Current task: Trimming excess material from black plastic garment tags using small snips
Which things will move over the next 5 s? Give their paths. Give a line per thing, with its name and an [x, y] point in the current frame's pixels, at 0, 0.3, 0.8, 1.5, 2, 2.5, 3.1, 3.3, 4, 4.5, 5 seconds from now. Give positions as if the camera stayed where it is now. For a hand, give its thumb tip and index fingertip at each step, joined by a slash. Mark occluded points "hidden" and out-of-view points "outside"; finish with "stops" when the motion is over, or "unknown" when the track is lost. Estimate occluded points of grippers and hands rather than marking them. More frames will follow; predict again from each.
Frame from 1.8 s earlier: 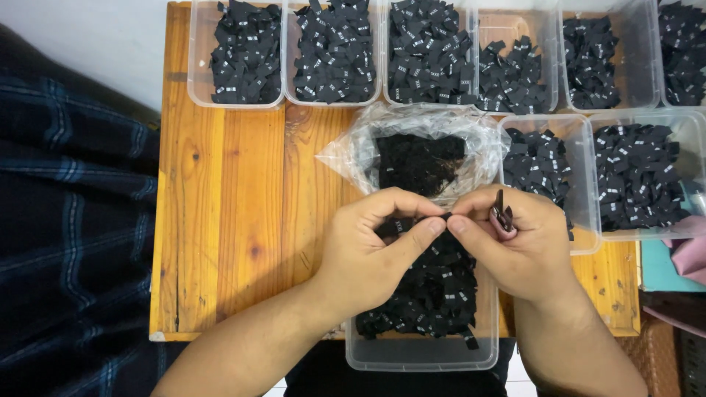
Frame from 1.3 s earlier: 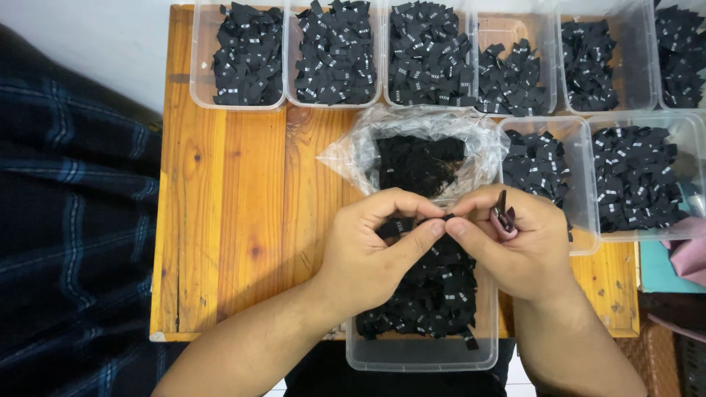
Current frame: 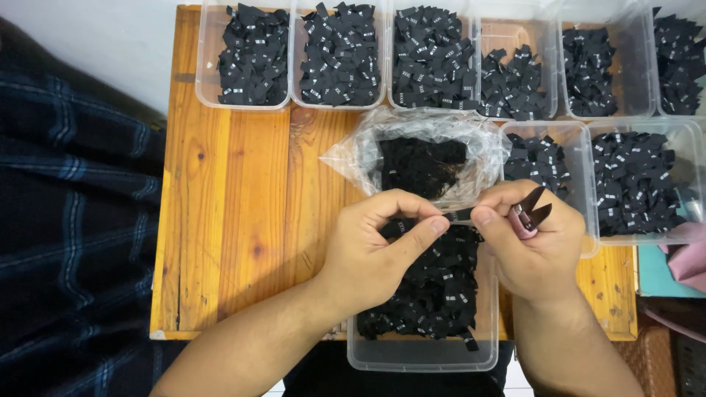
pink-handled thread snips: [525, 216] [527, 215] [523, 216] [501, 224] [504, 222] [508, 222] [503, 223] [502, 223] [494, 223] stops
black garment tag: [460, 215] [460, 214] [456, 215] [451, 220] [450, 222] [451, 223] [449, 223] [449, 223] [433, 218] stops
left hand: [444, 222]/[442, 219] [441, 219]/[441, 219] [437, 218]/[439, 221] [449, 231]/[447, 215] [445, 227]/[445, 217] [442, 224]/[442, 217] [442, 228]/[444, 219] [443, 228]/[444, 221] [438, 225]/[434, 208] stops
right hand: [480, 206]/[482, 211] [483, 206]/[483, 210] [479, 207]/[480, 209] [457, 220]/[457, 226] [459, 215]/[461, 221] [460, 221]/[462, 218] [456, 223]/[460, 216] [456, 222]/[460, 220] [449, 224]/[455, 225] [446, 224]/[449, 222] [447, 221]/[449, 217]

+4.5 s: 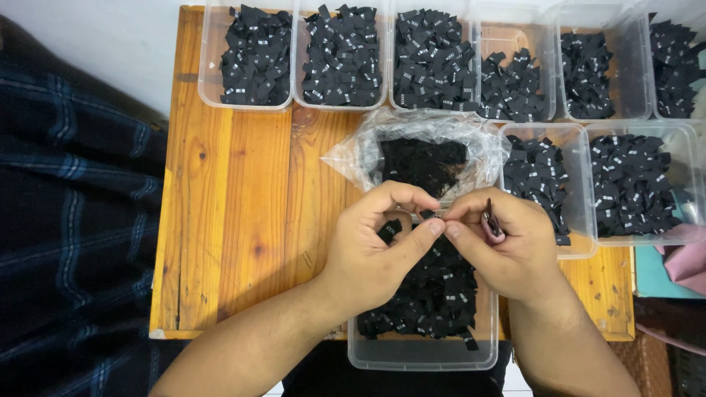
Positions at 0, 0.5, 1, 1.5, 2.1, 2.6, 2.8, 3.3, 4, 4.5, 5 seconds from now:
pink-handled thread snips: [492, 224] [491, 221] [490, 220] [490, 221] [491, 220] [496, 220] [499, 218] [496, 220] [500, 214] [503, 218] [510, 216]
black garment tag: [432, 215] [432, 216] [433, 217] [432, 217] [434, 218] [442, 224] [440, 220] [442, 224] [440, 224] [451, 221] [451, 220]
left hand: [439, 223]/[435, 206] [439, 225]/[436, 206] [439, 227]/[436, 206] [440, 227]/[437, 206] [441, 226]/[439, 208] [449, 235]/[441, 209] [444, 229]/[437, 206] [452, 233]/[434, 200] [436, 231]/[429, 196] [454, 243]/[453, 208] [453, 239]/[453, 213]
right hand: [447, 224]/[450, 222] [448, 221]/[450, 217] [453, 218]/[449, 216] [453, 219]/[448, 215] [454, 218]/[448, 216] [456, 215]/[454, 221] [459, 214]/[458, 218] [452, 222]/[451, 217] [465, 218]/[458, 208] [457, 219]/[457, 219] [466, 214]/[469, 214]

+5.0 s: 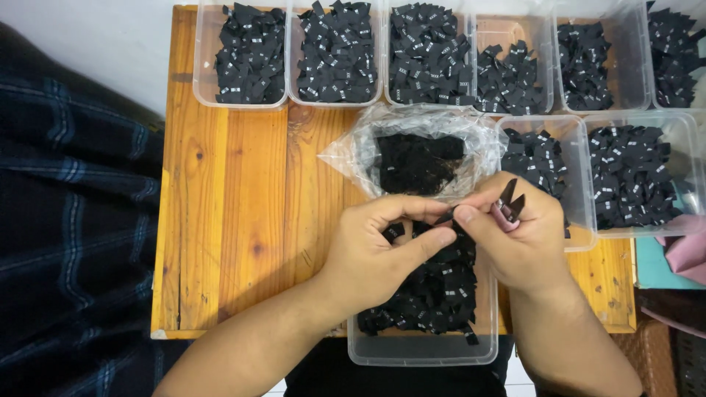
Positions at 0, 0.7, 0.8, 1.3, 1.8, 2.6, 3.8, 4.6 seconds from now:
pink-handled thread snips: [506, 210] [498, 213] [498, 212] [466, 215] [456, 217] [452, 222] [450, 214] [451, 216]
black garment tag: [447, 215] [445, 213] [443, 210] [423, 194] [422, 200] [424, 208] stops
small bunch of black garment tags: [394, 232] [389, 226] [388, 225] [377, 213] hidden hidden [378, 221] [381, 223]
left hand: [449, 234]/[448, 208] [439, 221]/[439, 208] [441, 218]/[440, 203] [414, 198]/[422, 195] [412, 201]/[418, 200] [419, 208]/[422, 211] [421, 209]/[424, 200] [425, 211]/[425, 204]
right hand: [462, 209]/[465, 209] [454, 217]/[457, 213] [451, 215]/[454, 212] [454, 225]/[438, 202] [436, 231]/[428, 201] [435, 237]/[432, 217] [440, 221]/[427, 199] [439, 221]/[431, 205]

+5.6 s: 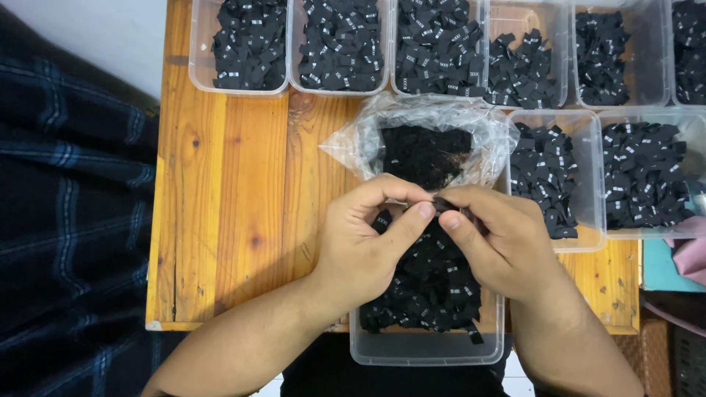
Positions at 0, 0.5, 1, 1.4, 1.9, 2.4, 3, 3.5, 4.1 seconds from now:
pink-handled thread snips: [455, 211] [453, 206] [452, 211] [453, 215] [494, 212] [523, 139] [455, 152] [413, 197] [456, 195]
black garment tag: hidden hidden hidden hidden hidden hidden hidden [378, 196] [403, 193]
small bunch of black garment tags: [382, 221] [383, 221] [381, 222] [382, 223] [370, 222] [359, 221] [352, 193] hidden hidden
left hand: [428, 205]/[432, 203] [432, 208]/[432, 201] [430, 209]/[430, 204] [430, 211]/[432, 206] [431, 212]/[442, 196] [370, 187]/[396, 174] [311, 157]/[381, 111] [328, 175]/[398, 124] [410, 207]/[434, 160]
right hand: [445, 216]/[434, 199] [452, 210]/[441, 198] [445, 216]/[434, 202] [445, 217]/[436, 207] [452, 209]/[456, 203] [481, 133]/[484, 145] [405, 143]/[396, 125] [386, 208]/[376, 178] [413, 191]/[415, 185]

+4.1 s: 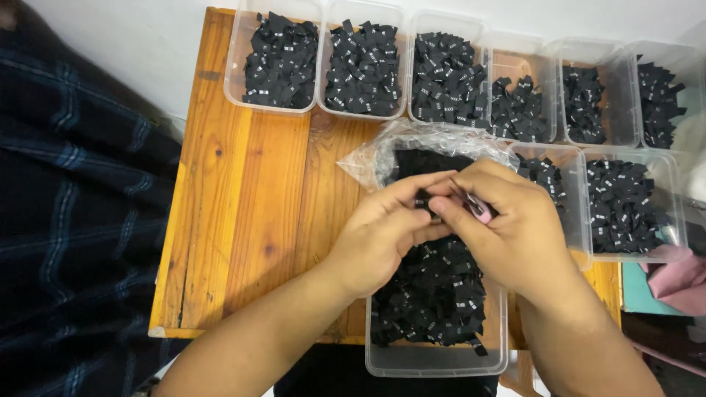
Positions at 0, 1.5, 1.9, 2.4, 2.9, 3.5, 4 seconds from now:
pink-handled thread snips: [474, 205] [496, 210] [498, 207] [477, 212] [444, 202] stops
black garment tag: [425, 203] [447, 208] [445, 199] [435, 192] [426, 188] stops
small bunch of black garment tags: hidden [409, 204] [402, 203] [396, 203] stops
left hand: [430, 216]/[452, 176] [449, 216]/[448, 203] [441, 205]/[444, 196] [433, 198]/[435, 192] [423, 192]/[427, 192] stops
right hand: [436, 201]/[437, 195] [456, 205]/[456, 204] [460, 199]/[457, 199] [489, 201]/[451, 166] [448, 214]/[434, 198] stops

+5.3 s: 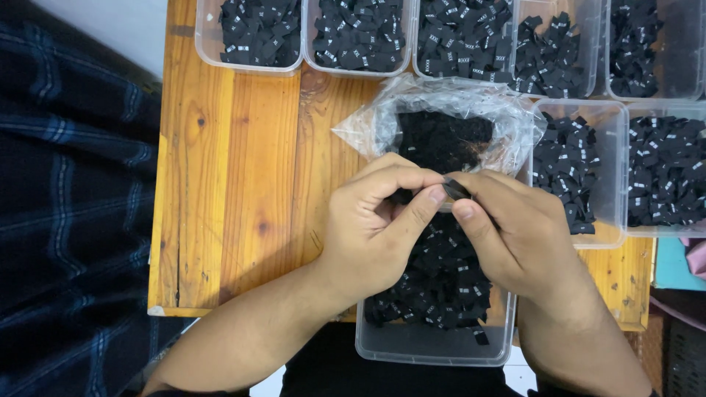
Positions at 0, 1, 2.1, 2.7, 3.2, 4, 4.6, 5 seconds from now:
pink-handled thread snips: [458, 191] [503, 193] [551, 73] [516, 129] [473, 186] [459, 229] [513, 188] [518, 190]
black garment tag: hidden hidden hidden hidden hidden [417, 214] [458, 190] [452, 194]
small bunch of black garment tags: [399, 196] [404, 197] [397, 179] [384, 165] [392, 177] [399, 171] [395, 205] [395, 209]
left hand: [441, 189]/[446, 185] [438, 187]/[453, 171] [382, 176]/[418, 141] [378, 163]/[410, 120] [395, 179]/[425, 127] [386, 182]/[435, 147] [445, 203]/[453, 184] [441, 199]/[447, 195]
right hand: [460, 202]/[442, 185] [472, 196]/[460, 170] [512, 69]/[515, 86] [471, 119]/[464, 108] [416, 184]/[432, 164] [420, 240]/[425, 201] [457, 199]/[466, 191] [462, 195]/[464, 190]

